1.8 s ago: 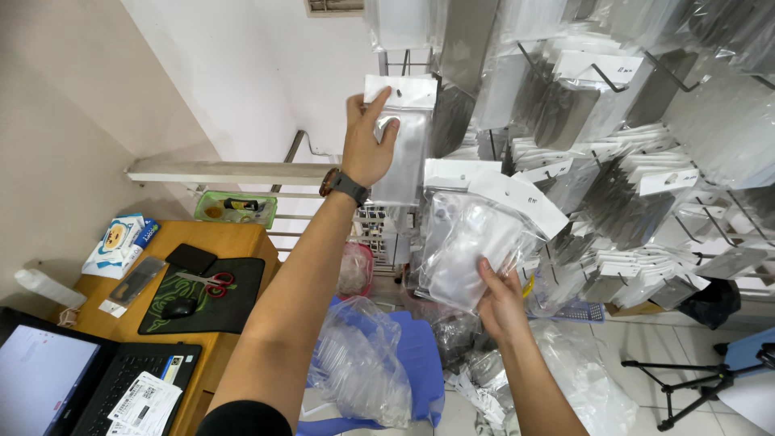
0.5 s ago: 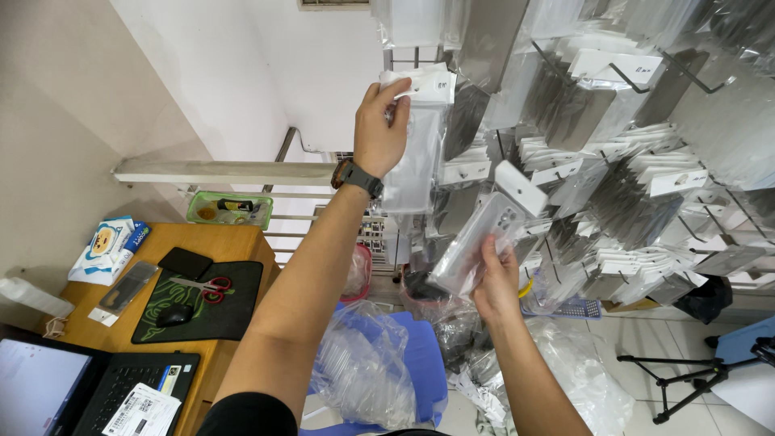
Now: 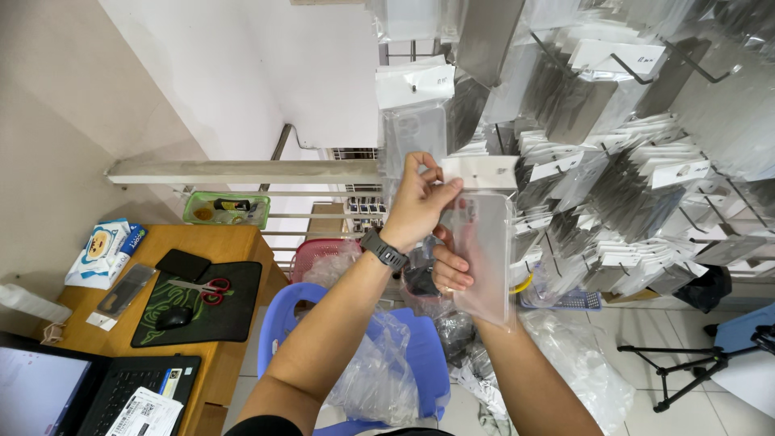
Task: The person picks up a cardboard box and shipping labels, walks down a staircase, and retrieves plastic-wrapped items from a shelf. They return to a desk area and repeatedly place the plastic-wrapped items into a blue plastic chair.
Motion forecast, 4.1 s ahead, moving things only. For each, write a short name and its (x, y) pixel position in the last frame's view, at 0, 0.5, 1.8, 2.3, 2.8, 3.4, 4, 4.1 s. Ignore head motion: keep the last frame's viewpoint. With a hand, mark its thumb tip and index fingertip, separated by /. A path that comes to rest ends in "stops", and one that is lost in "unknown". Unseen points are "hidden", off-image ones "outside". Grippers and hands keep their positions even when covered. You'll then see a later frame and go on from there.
large clear plastic bag: (373, 369) (373, 369) (366, 380) (366, 381) (372, 381) (368, 382) (349, 365) (339, 366)
small bunch of packaged clear phone cases: (480, 236) (418, 138) hidden hidden hidden hidden hidden hidden
stack of packaged clear phone cases: hidden hidden hidden hidden hidden (386, 396) (352, 371) (339, 365)
left hand: (452, 168)/(434, 156) (392, 117)/(400, 98) (404, 408)/(374, 364) (397, 395)/(364, 369) (396, 381)/(363, 363) (391, 397)/(366, 362) (337, 389)/(307, 348) (316, 383)/(280, 346)
right hand: (469, 224)/(439, 232) (420, 294)/(413, 287) (417, 417)/(421, 378) (420, 422)/(424, 384) (420, 423)/(422, 386) (421, 404)/(421, 391) (387, 387)/(387, 357) (388, 382)/(390, 354)

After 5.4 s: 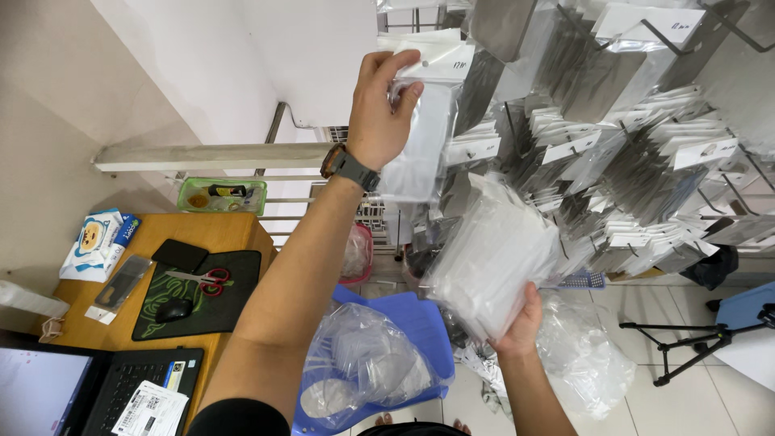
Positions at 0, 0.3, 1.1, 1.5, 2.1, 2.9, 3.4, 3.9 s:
stack of packaged clear phone cases: (490, 257) (496, 239) (500, 225) (495, 214) (494, 207) (496, 207) (503, 199) (531, 201)
left hand: (420, 89)/(418, 56) (412, 90)/(404, 58) (409, 96)/(412, 56) (462, 130)/(445, 103) (390, 104)/(401, 61) (412, 95)/(417, 59) (468, 163)/(463, 122) (417, 88)/(414, 51)
right hand: (530, 285)/(503, 264) (546, 273)/(515, 243) (547, 259)/(519, 231) (545, 252)/(518, 224) (543, 242)/(517, 214) (539, 235)/(520, 206) (529, 234)/(513, 205) (554, 230)/(539, 203)

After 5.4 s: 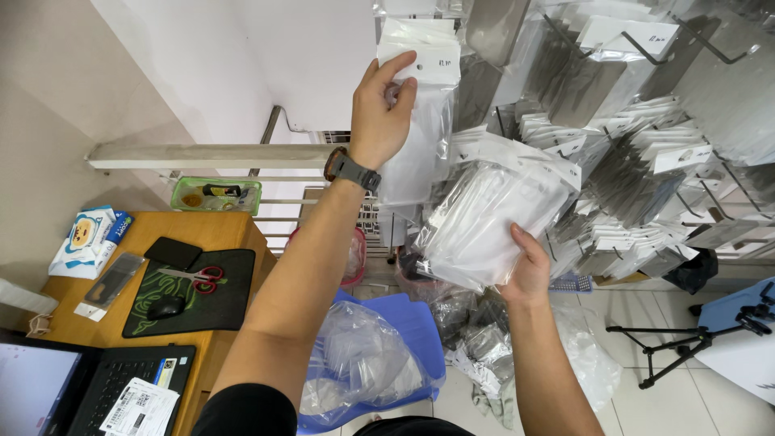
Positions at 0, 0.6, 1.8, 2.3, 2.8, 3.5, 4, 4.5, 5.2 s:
stack of packaged clear phone cases: (494, 212) (488, 204) (519, 208) (489, 217) (482, 205) (474, 208) (419, 129) hidden hidden
left hand: (411, 85)/(415, 57) (476, 161)/(454, 133) (408, 77)/(407, 58) (426, 106)/(420, 98) (447, 122)/(428, 105) (405, 53)/(398, 29) (407, 83)/(410, 65) unknown
right hand: (516, 229)/(503, 209) (508, 226)/(500, 206) (530, 241)/(528, 214) (498, 236)/(498, 211) (488, 225)/(496, 188) (459, 232)/(459, 198) (453, 230)/(467, 194) (402, 309)/(412, 291) (391, 402)/(396, 373)

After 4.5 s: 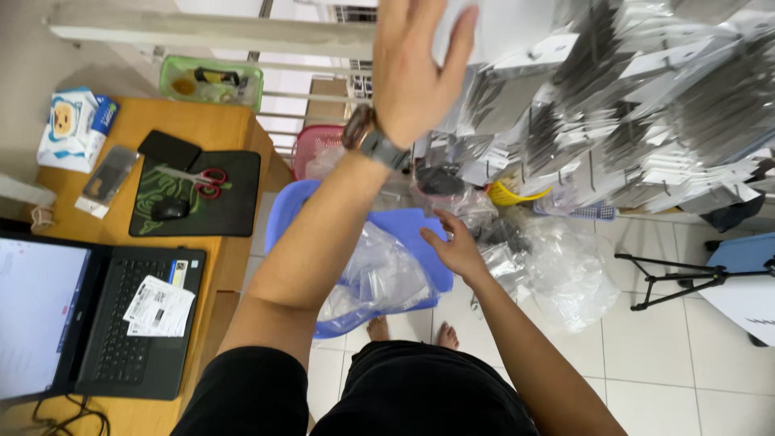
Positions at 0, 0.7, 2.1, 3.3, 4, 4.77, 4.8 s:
large clear plastic bag: (378, 276) (363, 269) (348, 257) (393, 247) (403, 284) stops
stack of packaged clear phone cases: hidden hidden (352, 253) (310, 187) (483, 179) (501, 189) (501, 189)
right hand: (423, 230)/(435, 211) (403, 317)/(409, 290) (399, 267)/(398, 248) (362, 282)/(351, 261) (485, 208)/(468, 193) (524, 193)/(505, 181) (525, 193)/(505, 181)

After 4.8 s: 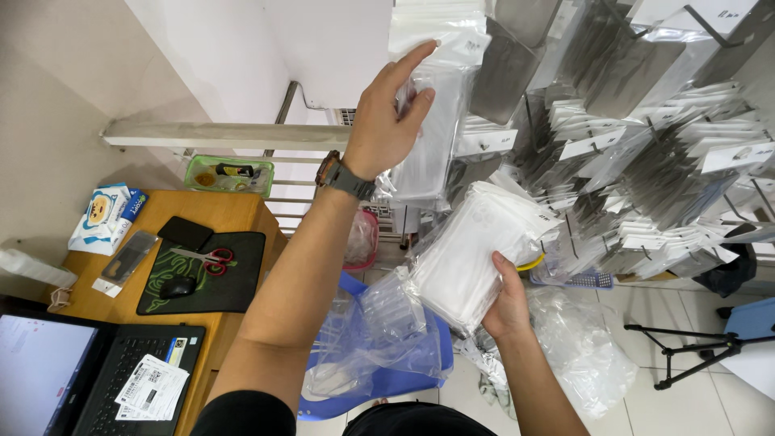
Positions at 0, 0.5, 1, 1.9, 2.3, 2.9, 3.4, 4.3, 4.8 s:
stack of packaged clear phone cases: (478, 254) (483, 250) (479, 237) (515, 238) (497, 230) (503, 224) (496, 225) (498, 210) (530, 223)
left hand: (430, 100)/(433, 51) (431, 107)/(427, 43) (488, 207)/(495, 162) (432, 51)/(437, 38) (432, 62)/(433, 39) (450, 62)/(449, 31) (427, 53)/(430, 41) (440, 71)/(438, 60) (447, 83)/(452, 49)
right hand: (498, 256)/(483, 247) (511, 250)/(492, 239) (518, 234)/(478, 229) (536, 244)/(519, 233) (522, 226)/(499, 217) (526, 222)/(512, 211) (522, 213)/(499, 208) (524, 207)/(500, 197) (542, 226)/(543, 216)

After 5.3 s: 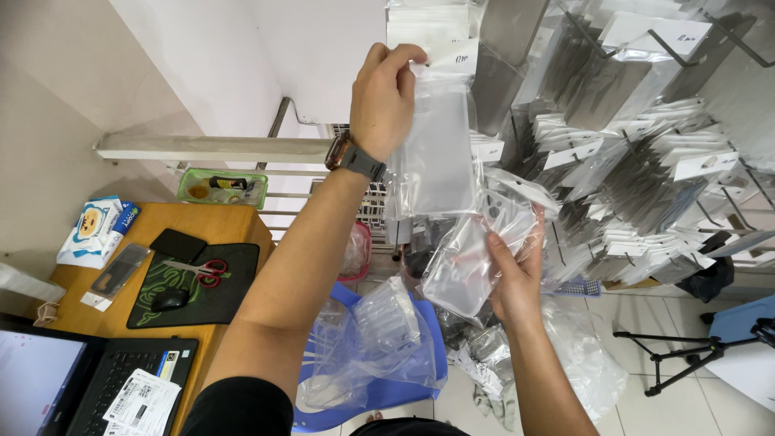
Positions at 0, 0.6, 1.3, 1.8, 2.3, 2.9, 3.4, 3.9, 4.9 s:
large clear plastic bag: (369, 343) (369, 343) (369, 343) (369, 343) (369, 343) (381, 331) (361, 357) (351, 402) (365, 358)
stack of packaged clear phone cases: (484, 248) (477, 234) (423, 128) (425, 115) hidden hidden hidden hidden hidden
stack of packaged clear phone cases: hidden hidden hidden (389, 319) (389, 319) (392, 324) (369, 358) (399, 421) (386, 360)
left hand: (405, 69)/(420, 54) (477, 157)/(467, 130) (406, 78)/(421, 56) (438, 99)/(362, 52) (387, 178)/(361, 157) (361, 343)/(367, 347) (363, 372)/(374, 364) (379, 381)/(391, 374) (365, 422)/(370, 381)
right hand: (493, 240)/(534, 203) (481, 245)/(525, 192) (451, 234)/(487, 190) (449, 271)/(466, 240) (416, 321)/(423, 303) (337, 401)/(369, 348) (332, 394)/(325, 374) outside/(260, 418) (481, 301)/(468, 299)

